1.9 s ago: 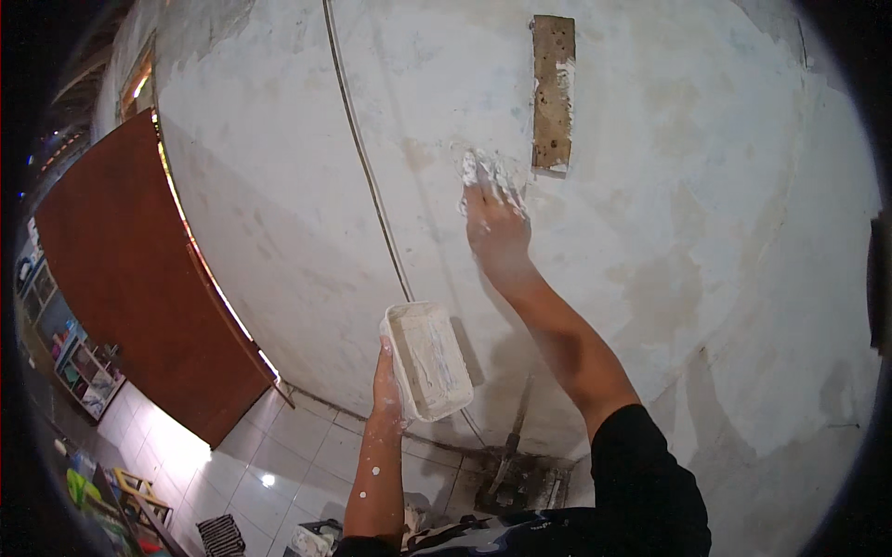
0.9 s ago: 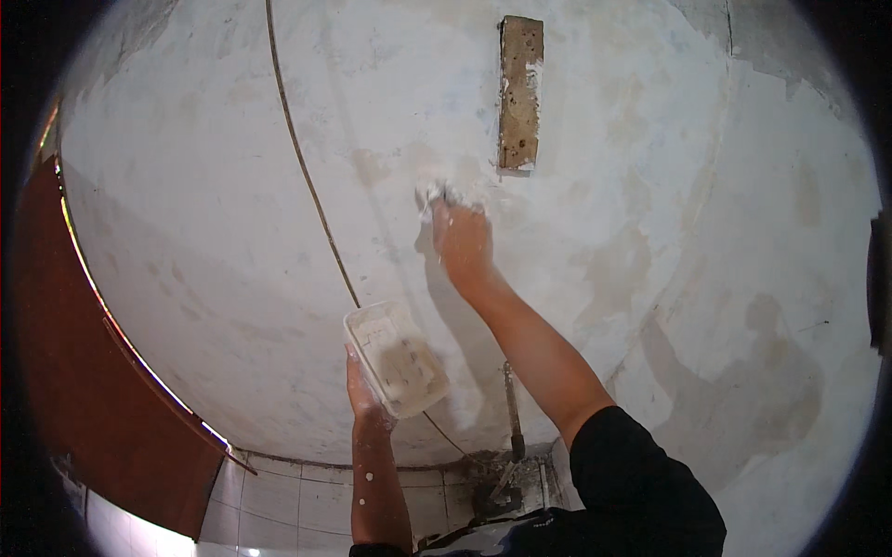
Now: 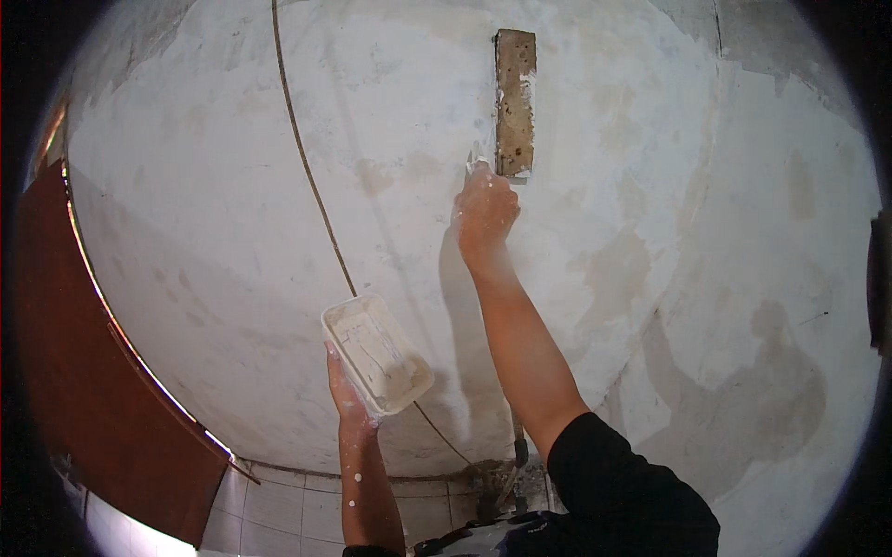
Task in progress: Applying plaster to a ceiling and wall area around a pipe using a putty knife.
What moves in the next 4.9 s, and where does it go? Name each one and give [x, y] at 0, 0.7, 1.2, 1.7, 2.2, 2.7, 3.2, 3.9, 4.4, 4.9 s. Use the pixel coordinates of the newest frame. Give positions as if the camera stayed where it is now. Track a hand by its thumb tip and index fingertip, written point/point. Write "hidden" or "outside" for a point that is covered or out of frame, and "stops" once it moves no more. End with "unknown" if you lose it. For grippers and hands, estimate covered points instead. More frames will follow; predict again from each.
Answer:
plaster-covered flat putty scraper: [475, 168] [499, 164] [488, 165] [482, 179] [438, 260] [474, 212] [455, 231] [449, 202] [434, 273] [455, 198]
right hand: [476, 182]/[481, 178] [498, 183]/[507, 162] [478, 183]/[481, 170] [481, 192]/[478, 178] [449, 265]/[445, 263] [482, 231]/[481, 229] [455, 253]/[444, 240] [455, 216]/[447, 206] [431, 294]/[432, 285] [455, 215]/[452, 211]

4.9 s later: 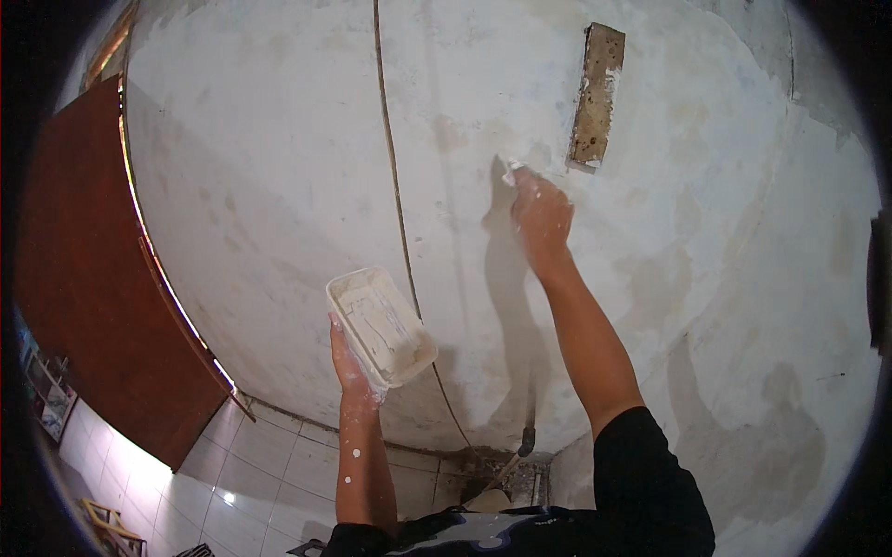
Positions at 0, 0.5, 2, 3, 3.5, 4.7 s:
white rectangular plastic plaster tub: [382, 327] [377, 319] [372, 327] [359, 327] [353, 331] [376, 332]
plaster-covered flat putty scraper: [517, 174] [469, 272] [456, 263] [463, 271] [449, 224] [441, 241]
left hand: [332, 317]/[359, 296] [330, 312]/[355, 291] [328, 320]/[354, 301] [318, 328]/[335, 306] [312, 333]/[328, 313] [331, 326]/[355, 309]
right hand: [514, 194]/[511, 188] [475, 279]/[473, 271] [449, 273]/[454, 275] [452, 283]/[453, 280] [436, 241]/[438, 239] [440, 254]/[444, 256]

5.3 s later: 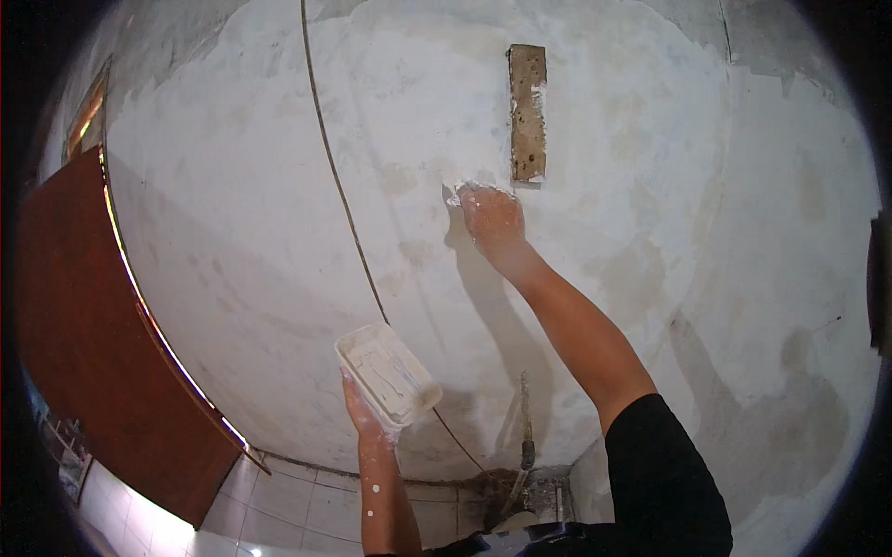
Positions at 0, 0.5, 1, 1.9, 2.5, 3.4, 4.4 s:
white rectangular plastic plaster tub: [387, 375] [393, 379] [401, 381] [429, 393] [429, 390] [455, 413] [481, 439]
plaster-covered flat putty scraper: [466, 194] [474, 321] [610, 162] [612, 134] [541, 315] [519, 441] [552, 444]
left hand: [343, 371]/[368, 347] [347, 370]/[374, 349] [342, 368]/[376, 343] [359, 378]/[395, 348] [358, 374]/[399, 349] [407, 390]/[416, 375] [446, 416]/[438, 393]
right hand: [464, 210]/[463, 201] [476, 339]/[479, 329] [616, 181]/[604, 165] [623, 156]/[613, 144] [556, 328]/[553, 313] [511, 454]/[508, 438] [559, 451]/[565, 431]

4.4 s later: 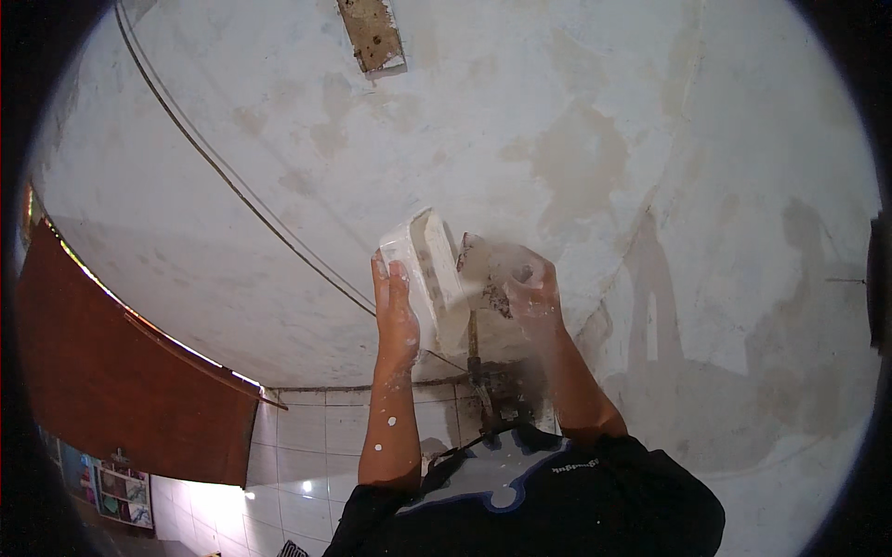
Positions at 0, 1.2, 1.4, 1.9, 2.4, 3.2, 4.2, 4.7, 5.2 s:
white rectangular plastic plaster tub: [425, 278] [438, 281] [440, 278] [433, 284] [387, 305] [380, 419] [429, 514] [366, 513] [340, 493]
plaster-covered flat putty scraper: [486, 272] [495, 273] [495, 270] [491, 270] [448, 279] [401, 383] [404, 496] [348, 499] [322, 468]
left hand: [389, 265]/[380, 251] [407, 269]/[395, 257] [407, 265]/[395, 254] [397, 274]/[397, 260] [353, 315]/[366, 293] [361, 444]/[357, 422] [431, 535]/[417, 531] [352, 531]/[353, 522] [324, 507]/[326, 502]
right hand: [494, 276]/[494, 259] [501, 277]/[502, 265] [501, 276]/[503, 262] [508, 265]/[502, 258] [462, 277]/[457, 268] [400, 383]/[397, 383] [396, 494]/[394, 494] [346, 494]/[338, 491] [322, 462]/[319, 456]

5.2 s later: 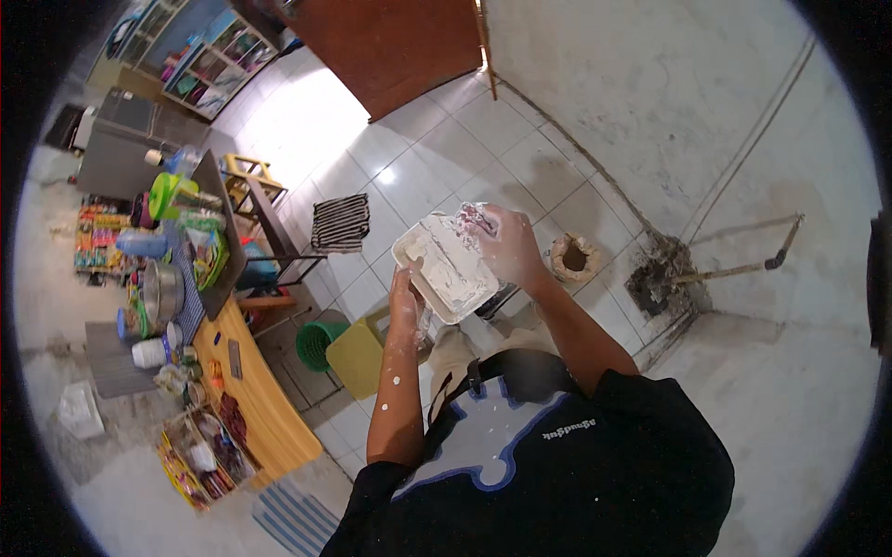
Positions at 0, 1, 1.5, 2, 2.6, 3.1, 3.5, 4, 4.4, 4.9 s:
white rectangular plastic plaster tub: [443, 267] [433, 263] [472, 283] [525, 324] [514, 321] [519, 313] [538, 300] [547, 294] stops
plaster-covered flat putty scraper: [464, 234] [456, 251] [494, 278] [543, 323] [530, 320] [538, 313] [556, 296] [567, 294] stops
small clear plastic cup: outside outside [517, 290] [562, 320] [541, 313] [542, 301] [580, 311] [569, 325] [562, 324] [561, 327]
left hand: [407, 264]/[418, 254] [423, 252]/[430, 249] [455, 272]/[458, 270] [509, 308]/[510, 306] [507, 313]/[507, 313] [509, 307]/[511, 306] [525, 292]/[530, 292] [535, 285]/[539, 284] stops
right hand: [474, 230]/[481, 218] [513, 301]/[518, 292] [512, 300]/[524, 295] [554, 319]/[574, 310] [541, 312]/[546, 303] [540, 304]/[555, 294] [571, 307]/[589, 302] [563, 322]/[583, 313] [555, 322]/[570, 311] [553, 325]/[568, 312]

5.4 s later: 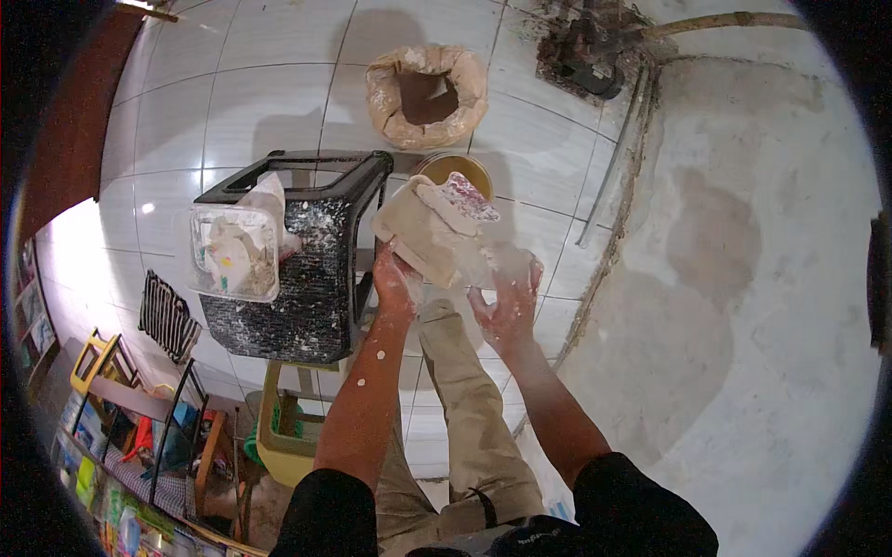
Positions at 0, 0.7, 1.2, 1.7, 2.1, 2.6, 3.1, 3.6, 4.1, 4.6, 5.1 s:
white rectangular plastic plaster tub: [431, 231] [440, 239] [380, 296] [288, 330] [236, 361] [175, 483] hidden hidden hidden hidden hidden
plaster-covered flat putty scraper: [460, 203] [479, 202] [425, 252] [305, 288] [232, 319] [139, 527] hidden hidden hidden hidden hidden
small clear plastic cup: [492, 269] [518, 269] [481, 337] [370, 353] [326, 310] [290, 392] [254, 508] stops
left hand: [392, 237]/[401, 222] [399, 251]/[407, 227] [326, 315]/[331, 273] [251, 357]/[258, 323] [210, 389]/[221, 354] [139, 490]/[141, 447] unknown
right hand: [476, 292]/[487, 252] [506, 300]/[537, 258] [465, 370]/[486, 346] [363, 384]/[376, 345] [329, 333]/[336, 290] outside/[140, 504] unknown

